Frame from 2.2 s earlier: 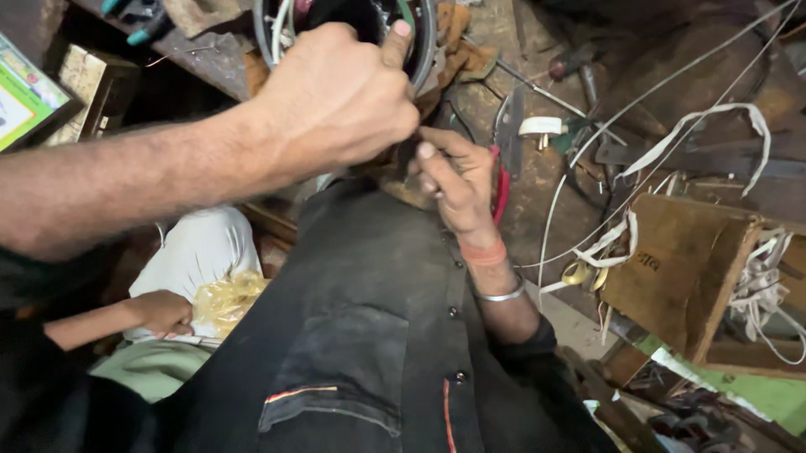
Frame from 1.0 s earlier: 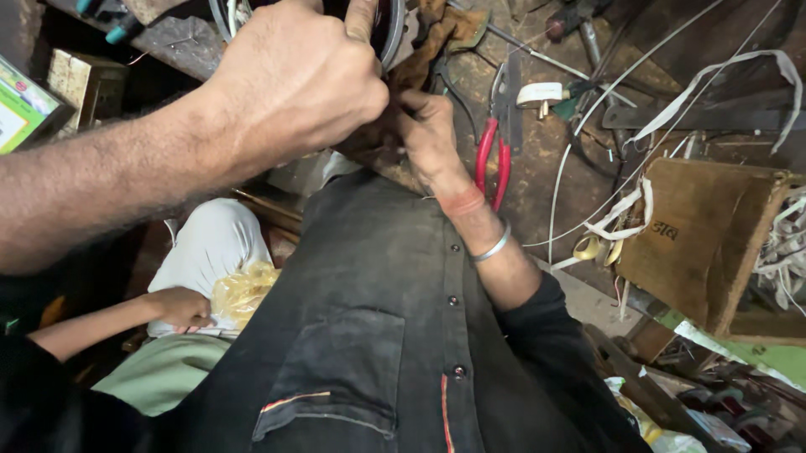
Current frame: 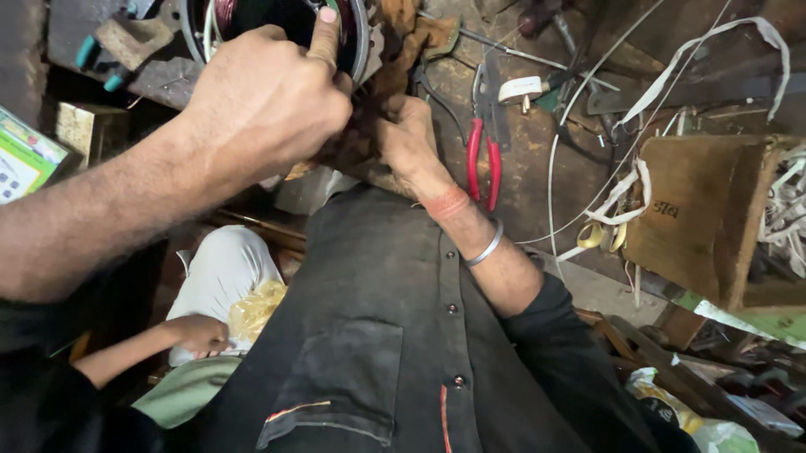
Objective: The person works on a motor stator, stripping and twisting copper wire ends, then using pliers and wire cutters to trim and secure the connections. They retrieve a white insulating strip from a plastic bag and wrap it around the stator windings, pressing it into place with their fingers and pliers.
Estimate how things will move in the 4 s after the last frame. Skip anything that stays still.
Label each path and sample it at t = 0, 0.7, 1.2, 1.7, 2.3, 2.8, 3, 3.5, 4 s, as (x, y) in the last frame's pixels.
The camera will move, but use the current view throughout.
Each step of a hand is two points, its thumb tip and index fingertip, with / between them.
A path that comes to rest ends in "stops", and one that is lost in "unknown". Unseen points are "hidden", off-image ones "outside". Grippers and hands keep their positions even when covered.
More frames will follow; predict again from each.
thin bent copper wire: (365, 116) (366, 115) (366, 114) hidden hidden (370, 107) (406, 121) (425, 104) (427, 92)
left hand: (318, 105)/(303, 85) (303, 107)/(303, 82) (308, 102)/(308, 83) (303, 94)/(312, 72) (311, 95)/(316, 74) (306, 91)/(325, 66) (312, 90)/(325, 66) (400, 114)/(419, 75) (403, 130)/(428, 80)
right hand: (357, 110)/(352, 113) (353, 89)/(349, 94) (354, 92)/(351, 101) (346, 81)/(348, 96) (336, 64)/(338, 84) (350, 68)/(359, 86) (382, 74)/(398, 105) (430, 102)/(438, 111) (431, 94)/(438, 98)

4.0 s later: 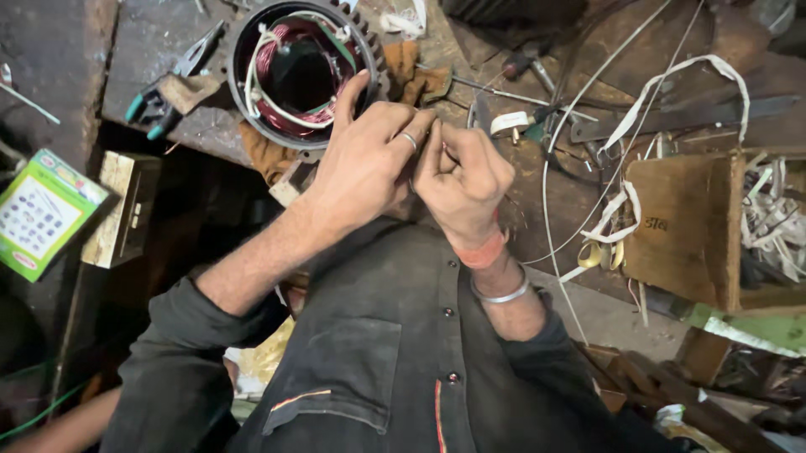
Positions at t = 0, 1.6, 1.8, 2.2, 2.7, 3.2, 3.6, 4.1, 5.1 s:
thin bent copper wire: (428, 126) (527, 186) (526, 174) (522, 168) (517, 179) (458, 172) (463, 173) (472, 187) (433, 175)
left hand: (409, 160)/(428, 116) outside outside outside unknown
right hand: (432, 126)/(438, 129) (544, 170)/(539, 167) (542, 159)/(538, 156) (544, 154)/(540, 151) (536, 162)/(532, 161) (477, 138)/(462, 137) (467, 174)/(470, 145) (477, 199)/(481, 177) (438, 177)/(439, 155)

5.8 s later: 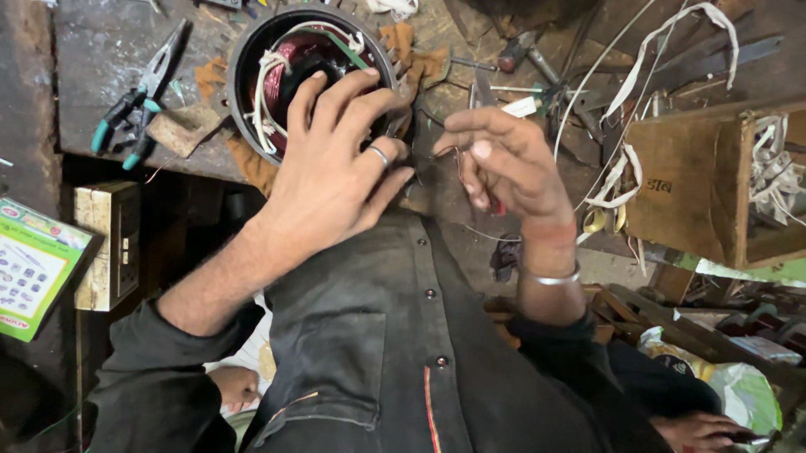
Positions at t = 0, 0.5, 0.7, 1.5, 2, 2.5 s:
thin bent copper wire: (460, 161) (457, 153) (462, 167) (460, 195) (461, 209) (453, 189)
left hand: (406, 178)/(394, 153) (407, 179)/(403, 155) (404, 177)/(398, 158) (402, 181)/(400, 162) (418, 192)/(424, 172) (423, 186)/(434, 167)
right hand: (482, 150)/(458, 128) (463, 175)/(477, 142) (472, 177)/(471, 154) (472, 177)/(464, 159) (473, 180)/(461, 172) (455, 195)/(456, 162)

